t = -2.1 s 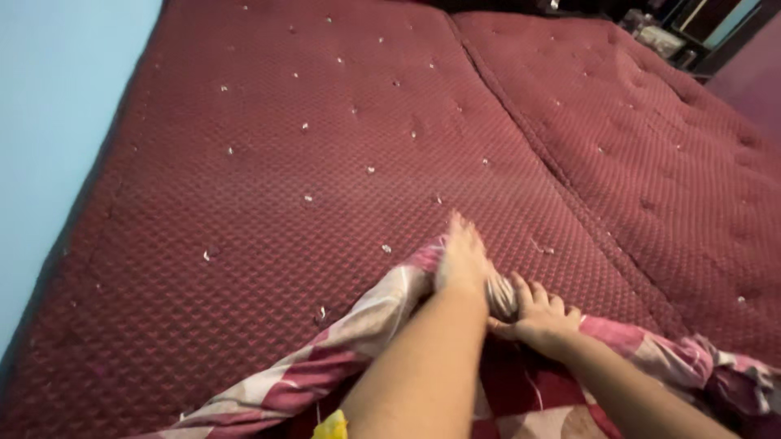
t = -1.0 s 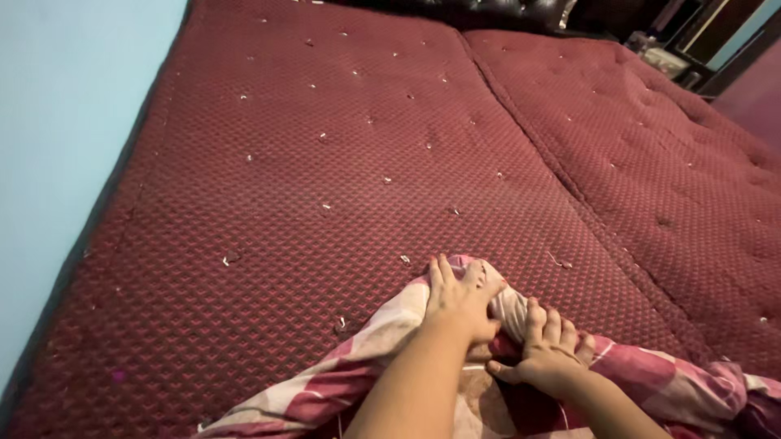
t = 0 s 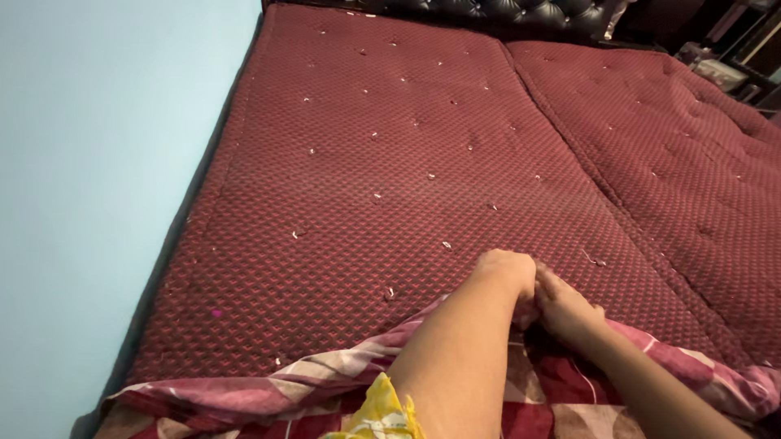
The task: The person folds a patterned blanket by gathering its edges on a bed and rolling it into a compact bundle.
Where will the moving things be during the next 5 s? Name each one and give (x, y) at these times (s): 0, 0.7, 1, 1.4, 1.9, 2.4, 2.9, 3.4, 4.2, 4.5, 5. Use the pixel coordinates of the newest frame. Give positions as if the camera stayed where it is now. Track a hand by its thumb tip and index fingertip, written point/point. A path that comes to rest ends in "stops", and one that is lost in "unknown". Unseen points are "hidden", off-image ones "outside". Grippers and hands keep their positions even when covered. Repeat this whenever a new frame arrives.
red, pink and brown patterned blanket: (525, 372) (523, 399) (513, 414) (524, 412) (543, 418) (566, 410) outside (625, 438) (625, 433) (514, 384) (466, 377)
left hand: (518, 321)/(516, 311) (518, 327)/(513, 277) (542, 327)/(530, 298) (537, 328)/(512, 296) (534, 344)/(519, 317) (538, 348)/(510, 289) (587, 327)/(556, 314) (586, 328)/(563, 308) (587, 338)/(567, 312) (588, 337)/(572, 311) (556, 338)/(549, 309)
right hand: (539, 289)/(543, 268) (524, 347)/(529, 288) (530, 356)/(539, 293) (536, 347)/(542, 294) (544, 355)/(529, 295) (533, 367)/(526, 289) (572, 382)/(597, 299) (577, 370)/(609, 324) (574, 372)/(606, 333) (528, 348)/(551, 309) (526, 352)/(539, 310)

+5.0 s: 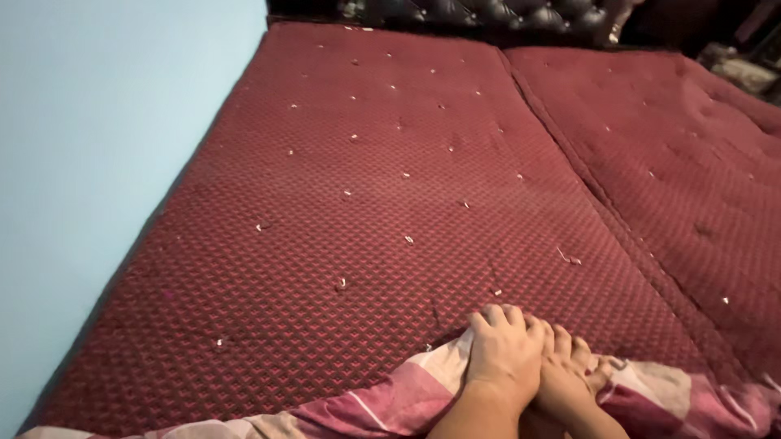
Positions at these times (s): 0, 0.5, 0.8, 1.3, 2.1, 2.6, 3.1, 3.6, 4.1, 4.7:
red, pink and brown patterned blanket: (445, 390) (542, 432) (533, 435) (513, 411) (392, 431) outside (366, 438) (371, 437) (385, 437) (455, 435)
left hand: (535, 347)/(528, 316) (544, 356)/(536, 323) (531, 341)/(520, 312) (521, 330)/(512, 301) (520, 323)/(511, 302) (515, 319)/(507, 297) (507, 315)/(500, 289) (514, 322)/(506, 286) (512, 301)/(495, 275) (499, 356)/(490, 298)
right hand: (513, 363)/(526, 318) (516, 371)/(537, 325) (503, 364)/(521, 314) (494, 336)/(509, 294) (491, 337)/(511, 304) (496, 332)/(514, 294) (488, 328)/(508, 286) (495, 326)/(514, 282) (524, 306)/(514, 289) (517, 289)/(512, 288)

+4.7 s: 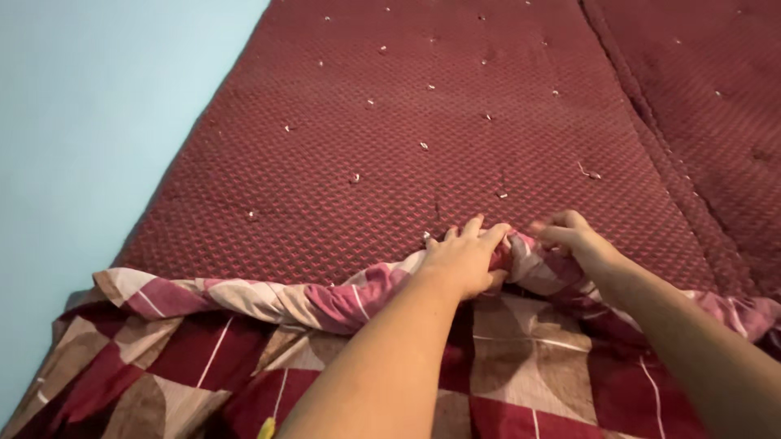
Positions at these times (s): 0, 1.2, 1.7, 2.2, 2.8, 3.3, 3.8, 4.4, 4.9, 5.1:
red, pink and brown patterned blanket: (451, 354) (451, 359) (462, 364) (438, 359) (402, 357) (394, 358) (407, 368) (413, 362) (393, 374) (392, 369)
left hand: (503, 283)/(503, 226) (490, 320)/(506, 267) (485, 323)/(515, 269) (488, 318)/(465, 246) (419, 303)/(420, 271) (398, 308)/(404, 282) (415, 276)/(396, 275) (418, 290)/(409, 270) (352, 342)/(335, 264) (379, 321)/(332, 274)
right hand: (539, 224)/(539, 225) (506, 332)/(525, 259) (519, 311)/(538, 273) (512, 334)/(529, 254) (452, 334)/(474, 260) (421, 313)/(420, 257) (423, 301)/(431, 273) (411, 291)/(411, 260) (394, 308)/(388, 266) (389, 314)/(392, 268)

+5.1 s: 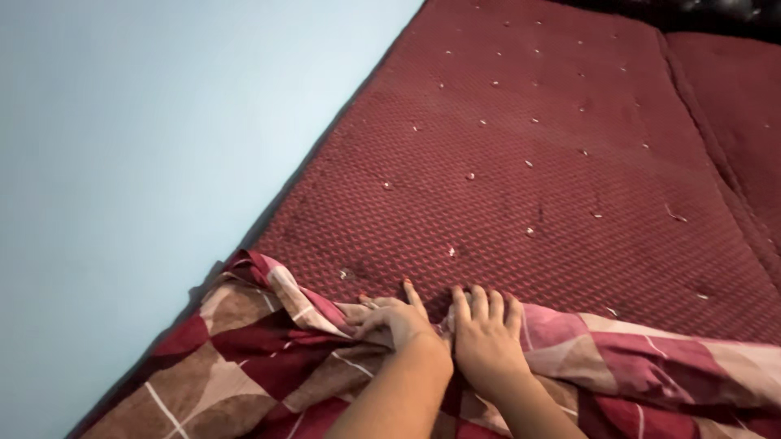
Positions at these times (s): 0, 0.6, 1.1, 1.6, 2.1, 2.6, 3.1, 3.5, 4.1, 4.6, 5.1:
red, pink and brown patterned blanket: (451, 378) (385, 379) (378, 375) (425, 364) (396, 358) (390, 354) (388, 344) (406, 359) (406, 397) (457, 397) (462, 381)
left hand: (444, 331)/(404, 279) (404, 344)/(409, 280) (386, 349)/(408, 281) (399, 292)/(378, 268) (358, 301)/(351, 278) (343, 294)/(341, 273) (339, 291)/(336, 271) (352, 295)/(338, 289) (349, 304)/(347, 315) (334, 336)/(326, 327) (333, 342)/(322, 312)
right hand: (454, 326)/(462, 284) (453, 330)/(458, 286) (441, 328)/(444, 288) (459, 318)/(450, 277) (455, 310)/(449, 265) (447, 307)/(443, 263) (438, 302)/(436, 261) (437, 297)/(440, 261) (374, 327)/(366, 307) (366, 362)/(358, 333) (361, 359)/(352, 322)

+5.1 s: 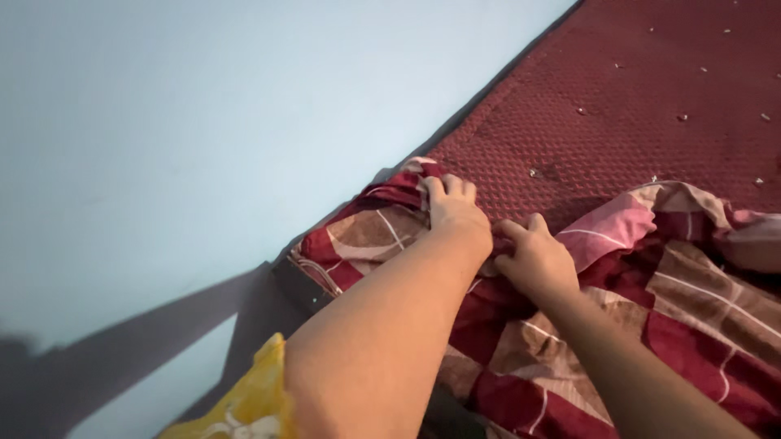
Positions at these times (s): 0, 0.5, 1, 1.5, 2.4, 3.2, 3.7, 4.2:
red, pink and brown patterned blanket: (586, 305) (570, 300) (594, 329) (619, 344) (635, 342) (657, 335) (682, 351) (740, 364)
left hand: (475, 240)/(469, 218) (511, 226)/(505, 220) (465, 264)/(464, 224) (481, 304)/(485, 289) (496, 307)/(483, 291) (467, 259)/(443, 257) (445, 301)/(432, 227) (489, 330)/(487, 304)
right hand: (498, 259)/(497, 229) (508, 230)/(504, 212) (498, 281)/(486, 270) (501, 307)/(500, 286) (485, 321)/(482, 277) (475, 293)/(482, 265) (498, 317)/(506, 280) (506, 352)/(530, 323)

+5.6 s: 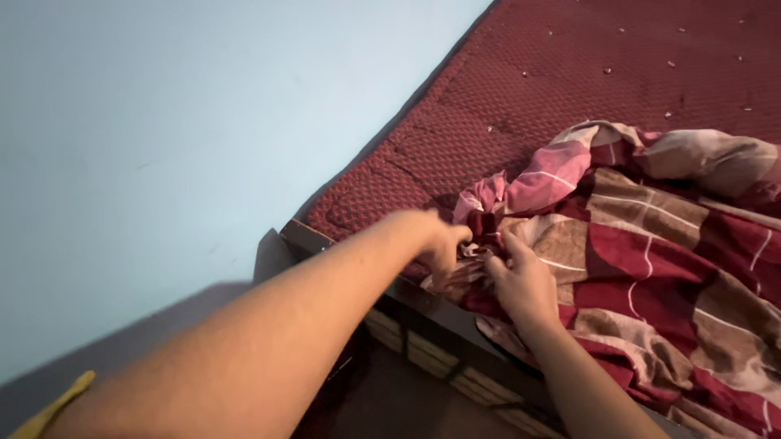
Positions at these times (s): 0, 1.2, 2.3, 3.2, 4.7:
red, pink and brown patterned blanket: (635, 256) (632, 243) (653, 230) (626, 215) (696, 259)
left hand: (446, 278)/(470, 236) (499, 224)/(508, 209) (524, 216)/(523, 215) (492, 215)/(439, 163) (592, 256)/(586, 219)
right hand: (489, 258)/(503, 234) (502, 226)/(514, 215) (560, 222)/(573, 196) (525, 214)/(514, 192) (629, 197)/(621, 180)

